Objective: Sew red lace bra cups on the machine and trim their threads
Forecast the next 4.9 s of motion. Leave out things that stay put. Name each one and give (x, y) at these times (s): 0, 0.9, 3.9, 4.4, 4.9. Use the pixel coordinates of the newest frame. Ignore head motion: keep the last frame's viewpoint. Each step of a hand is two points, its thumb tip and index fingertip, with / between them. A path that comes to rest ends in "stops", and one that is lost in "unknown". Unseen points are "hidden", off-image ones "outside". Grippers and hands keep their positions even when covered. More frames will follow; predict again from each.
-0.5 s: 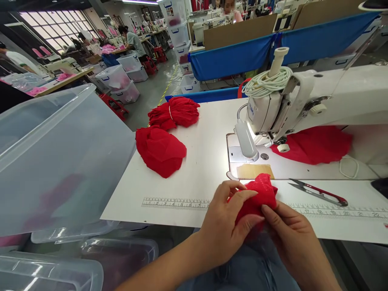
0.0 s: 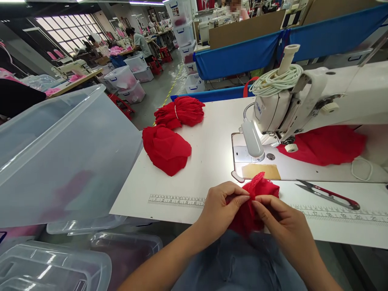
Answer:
red lace bra cup: (256, 202) (252, 202) (233, 169) (238, 156) (239, 162)
left hand: (248, 196)/(251, 202) (240, 187)/(246, 192) (240, 187)/(237, 186) (238, 176)/(234, 181) (241, 175)/(238, 166)
right hand: (251, 204)/(249, 208) (264, 197)/(259, 199) (248, 181)/(237, 184) unknown

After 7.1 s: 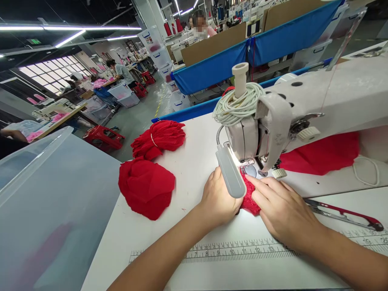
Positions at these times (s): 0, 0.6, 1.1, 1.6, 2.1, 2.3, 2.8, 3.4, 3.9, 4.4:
red lace bra cup: (249, 195) (249, 183) (249, 178) (249, 179) (247, 174) stops
left hand: (240, 187)/(240, 188) (247, 176)/(248, 171) (245, 169)/(244, 166) (235, 176)/(237, 183) (236, 174)/(238, 173) (242, 182)/(242, 179) (240, 178)/(242, 181) (234, 186)/(240, 185) (238, 182)/(240, 184) (239, 179)/(242, 183)
right hand: (266, 203)/(254, 203) (264, 190)/(260, 193) (262, 183)/(261, 190) (261, 188)/(256, 194) (260, 181)/(253, 182) (257, 181)/(253, 182) (255, 183)/(251, 187) (252, 177)/(249, 181) (255, 183)/(251, 183) (258, 173)/(253, 174)

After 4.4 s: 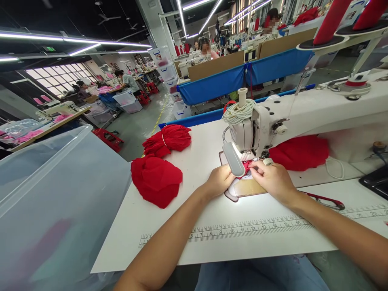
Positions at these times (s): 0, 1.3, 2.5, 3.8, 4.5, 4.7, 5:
left hand: (238, 172)/(240, 175) (238, 169)/(239, 171) (242, 172)/(240, 177) (241, 172)/(239, 177) (240, 174)/(239, 176) (248, 180)/(241, 179) (252, 187)/(249, 189)
right hand: (253, 166)/(249, 168) (253, 170)/(248, 172) (257, 169)/(253, 171) (247, 180)/(252, 181) (255, 196)/(263, 208) (256, 192)/(262, 204) (268, 195)/(266, 198)

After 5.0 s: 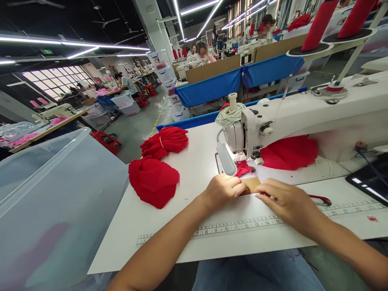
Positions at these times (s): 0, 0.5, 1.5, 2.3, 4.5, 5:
red and black thread snips: (310, 199) (292, 190) (317, 195) (319, 199) stops
left hand: (245, 186)/(243, 188) (248, 194)/(249, 193) (282, 272)/(292, 274) (232, 177)/(232, 178) (232, 174)/(233, 181) unknown
right hand: (259, 192)/(258, 196) (280, 188)/(277, 188) (315, 199)/(303, 188) (241, 178)/(237, 179) (246, 177)/(236, 178) (247, 176)/(239, 179)

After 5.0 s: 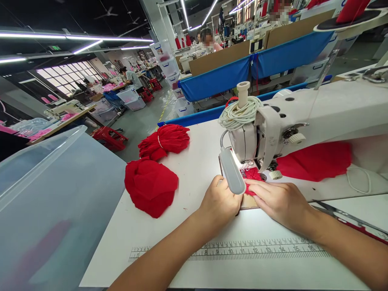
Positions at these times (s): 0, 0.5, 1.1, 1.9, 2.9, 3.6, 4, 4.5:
right hand: (259, 190)/(248, 191) (261, 186)/(253, 187) (260, 183)/(254, 183) (258, 182)/(250, 181) (258, 181)/(249, 184) (255, 183)/(252, 182) (256, 180)/(254, 183) (253, 177)/(252, 179)

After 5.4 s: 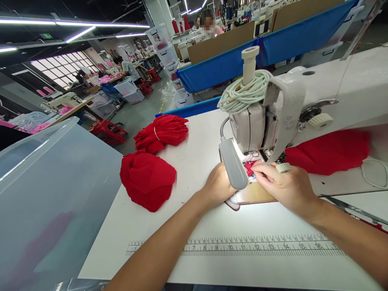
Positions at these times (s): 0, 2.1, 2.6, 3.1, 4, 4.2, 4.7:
left hand: (246, 176)/(246, 177) (236, 184)/(242, 184) (235, 184)/(245, 181) (237, 185)/(244, 183) (235, 187)/(242, 183) (233, 185)/(242, 183) (243, 184)/(246, 183)
right hand: (264, 166)/(258, 174) (271, 177)/(260, 182) unknown

